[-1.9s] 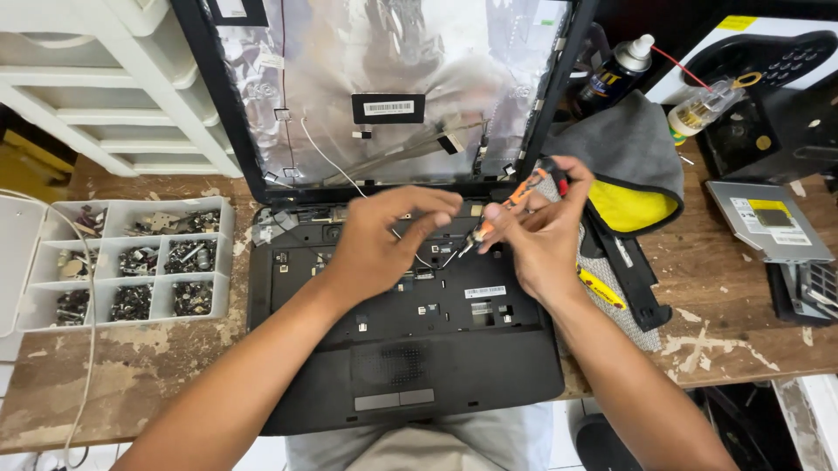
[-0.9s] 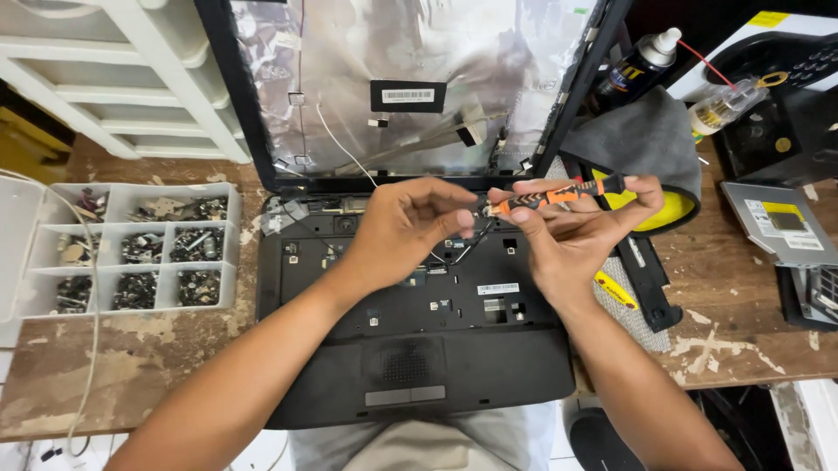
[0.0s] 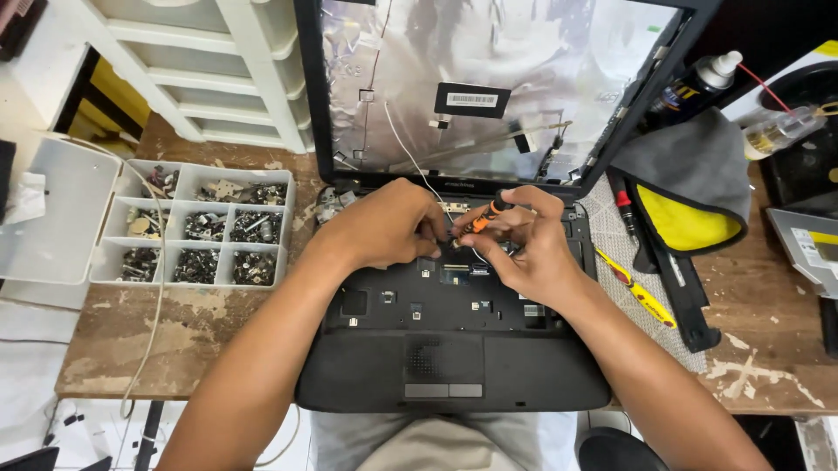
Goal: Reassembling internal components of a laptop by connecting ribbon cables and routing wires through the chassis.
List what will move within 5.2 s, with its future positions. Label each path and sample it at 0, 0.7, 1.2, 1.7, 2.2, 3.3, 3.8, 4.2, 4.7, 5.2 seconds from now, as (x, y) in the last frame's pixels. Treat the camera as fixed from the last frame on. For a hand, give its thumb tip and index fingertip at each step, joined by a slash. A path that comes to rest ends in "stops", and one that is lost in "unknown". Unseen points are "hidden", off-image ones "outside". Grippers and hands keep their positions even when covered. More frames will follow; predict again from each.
orange and black screwdriver: (483, 218) (473, 228) (479, 226) (472, 213) (474, 214) (463, 229) (471, 225) (471, 224) (480, 228) (479, 227)
left hand: (436, 252)/(441, 247) (498, 260)/(507, 183) (504, 254)/(510, 173) (500, 240)/(498, 168) (499, 233)/(515, 169) (466, 208)/(474, 174) (444, 164)/(467, 170) (455, 168)/(473, 177) (430, 170)/(455, 162) (408, 171)/(445, 153)
right hand: (475, 237)/(506, 197) (479, 249)/(492, 212) (473, 237)/(501, 214) (438, 253)/(470, 198) (460, 249)/(478, 201) (444, 253)/(474, 210) (453, 245)/(485, 210) (451, 239)/(484, 209) (455, 256)/(497, 212) (459, 247)/(502, 212)

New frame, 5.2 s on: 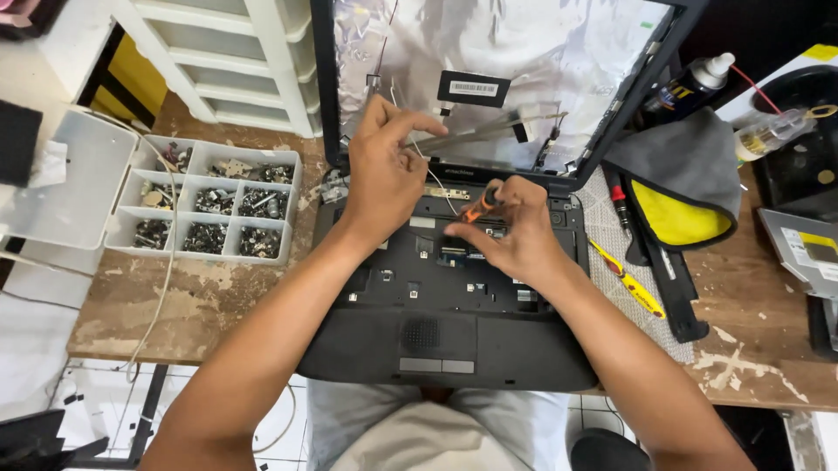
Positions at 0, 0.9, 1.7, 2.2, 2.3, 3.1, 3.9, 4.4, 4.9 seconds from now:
orange and black screwdriver: (477, 208) (478, 196) (503, 194) (443, 203) (439, 203) (450, 222) (428, 247) (411, 265) (406, 284)
left hand: (411, 151)/(446, 133) (420, 162)/(452, 140) (438, 264)/(446, 231) (381, 254)/(392, 248) (374, 254)/(382, 247) (381, 275)/(377, 266) (356, 275)/(368, 261) (358, 280)/(373, 274) (404, 315)/(390, 263)
right hand: (457, 228)/(499, 194) (459, 215)/(497, 178) (477, 218)/(551, 150) (415, 234)/(478, 159) (410, 234)/(472, 159) (420, 240)/(504, 180) (418, 270)/(446, 210) (405, 286)/(416, 238) (395, 309)/(408, 269)

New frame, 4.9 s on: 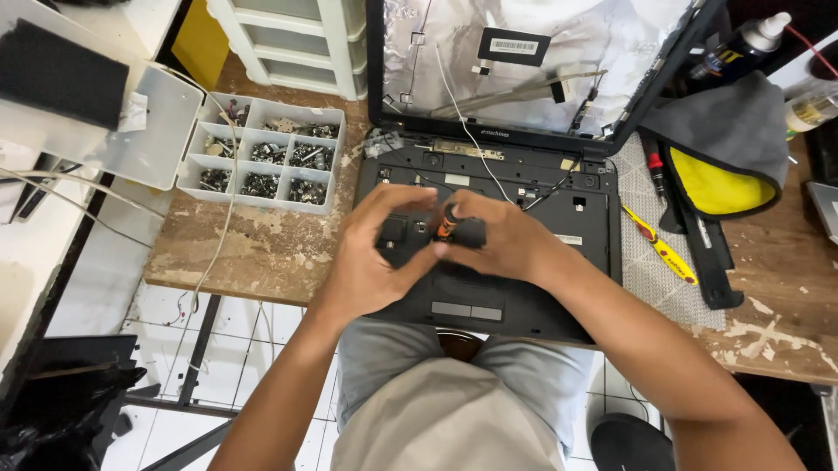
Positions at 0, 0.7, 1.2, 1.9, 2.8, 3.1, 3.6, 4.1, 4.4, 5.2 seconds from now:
left hand: (447, 242)/(437, 192) (449, 224)/(469, 171) (454, 220)/(462, 149) (452, 224)/(468, 161) (456, 221)/(457, 142) (444, 218)/(467, 161) (457, 239)/(433, 124) (453, 234)/(445, 149) (443, 207)/(446, 123) (442, 271)/(460, 155)
right hand: (435, 249)/(450, 209) (455, 241)/(465, 203) (447, 235)/(460, 202) (445, 238)/(453, 203) (443, 231)/(458, 216) (439, 240)/(448, 202) (450, 241)/(450, 199) (431, 244)/(444, 212) (430, 231)/(454, 191) (429, 253)/(432, 229)

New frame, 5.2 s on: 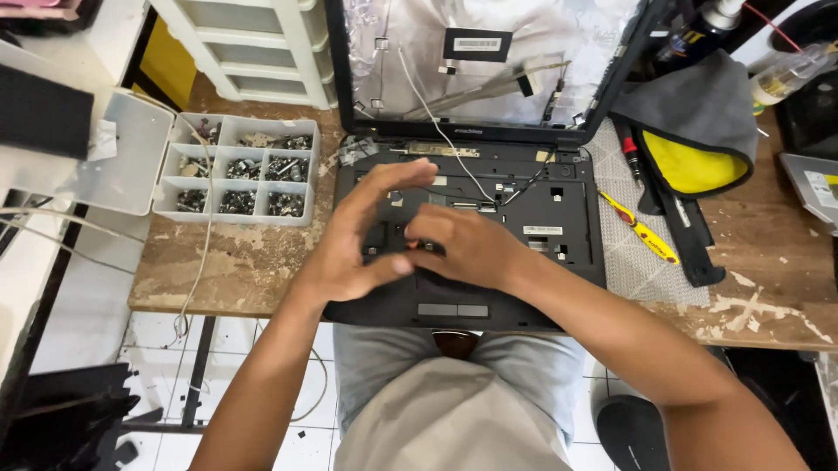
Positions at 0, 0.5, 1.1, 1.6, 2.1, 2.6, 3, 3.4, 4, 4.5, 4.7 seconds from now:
orange and black screwdriver: (414, 241) (659, 143) (651, 176) stops
thin white antenna wire: (454, 153) (454, 153) (477, 217) (442, 167) (564, 111) (565, 113) (555, 115) (529, 129) (476, 194) (465, 148) (460, 162)
thin black antenna wire: hidden hidden hidden hidden (524, 61) (560, 11) (572, 47) (574, 113) (489, 228) (425, 186) (425, 193)
left hand: (415, 281)/(424, 165) (386, 127)/(446, 87) (455, 226)/(447, 153) (442, 176)/(462, 120) (465, 88)/(462, 56) outside outside/(551, 17) (489, 125)/(522, 64) (485, 149)/(467, 118) (539, 214)/(540, 179) (525, 199)/(529, 187)
right hand: (409, 261)/(409, 238) (646, 157)/(660, 111) (499, 217)/(489, 147) (482, 163)/(460, 168) (572, 68)/(536, 73) (585, 60)/(546, 71) (583, 66)/(560, 51) (568, 90)/(562, 74) (559, 152)/(550, 149) (558, 155)/(549, 158) (563, 157)/(559, 162)

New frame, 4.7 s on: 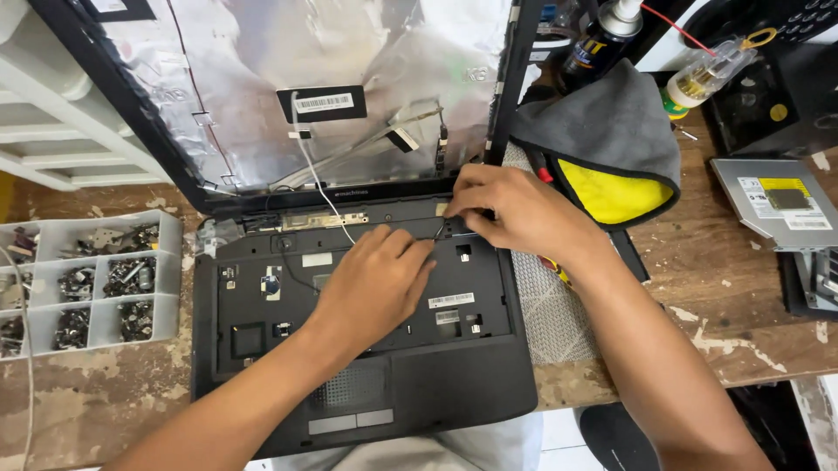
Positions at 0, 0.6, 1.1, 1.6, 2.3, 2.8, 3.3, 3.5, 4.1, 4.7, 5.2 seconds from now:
thin white antenna wire: (346, 230) (351, 240) (355, 244) (355, 244) (351, 242) (348, 242) (348, 244) (349, 244) (341, 236) (350, 214) (336, 209)
left hand: (427, 265)/(430, 250) (413, 266)/(425, 250) (410, 264)/(422, 251) (409, 265)/(422, 254) (423, 255)/(423, 249) (406, 263)/(412, 256) (409, 261)/(413, 260) (411, 267)/(415, 265) (381, 272)/(377, 280) (377, 282)/(380, 284) (378, 269)/(386, 271)
right hand: (463, 211)/(457, 219) (470, 218)/(461, 223) (463, 233)/(457, 242) (463, 233)/(458, 244) (463, 229)/(456, 237) (459, 231)/(449, 241) (455, 242)/(444, 253) (455, 240)/(439, 254) (451, 262)/(435, 264) (430, 271)/(415, 283) (428, 279)/(419, 285)

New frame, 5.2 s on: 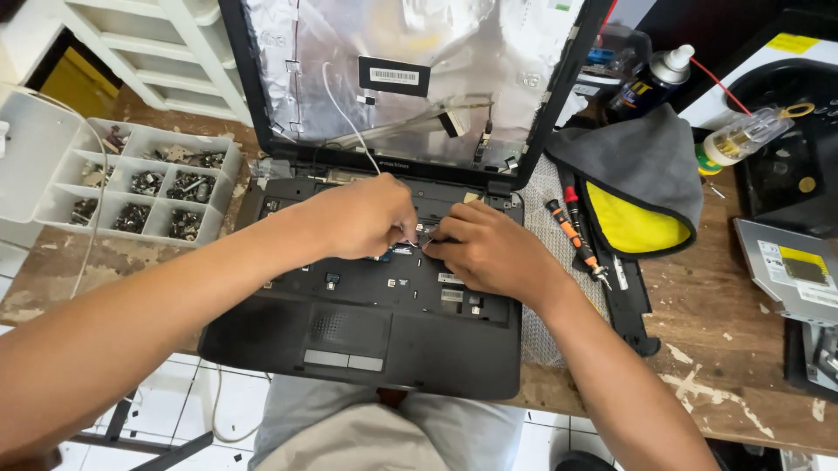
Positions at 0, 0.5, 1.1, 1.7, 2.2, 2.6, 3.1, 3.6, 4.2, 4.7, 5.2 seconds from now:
thin white antenna wire: (378, 171) (371, 180) (387, 183) (407, 221) (408, 222) (395, 213) (395, 200) (462, 162) (417, 203) (399, 198) (414, 194)
left hand: (400, 237)/(406, 241) (395, 251)/(397, 247) (406, 239)/(405, 234) (383, 209)/(402, 207) (397, 215)/(400, 203) (374, 210)/(374, 204) (362, 200)/(362, 195) (461, 168)/(469, 174) (398, 209)/(406, 210) (400, 208)/(413, 195) (402, 210)/(408, 197)
right hand: (443, 252)/(434, 256) (435, 249)/(435, 252) (429, 248)/(432, 247) (421, 241)/(433, 242) (412, 235)/(417, 223) (407, 226)/(400, 212) (410, 214)/(413, 210) (466, 195)/(461, 144) (439, 200)/(430, 196) (428, 200)/(418, 207) (432, 197)/(421, 199)

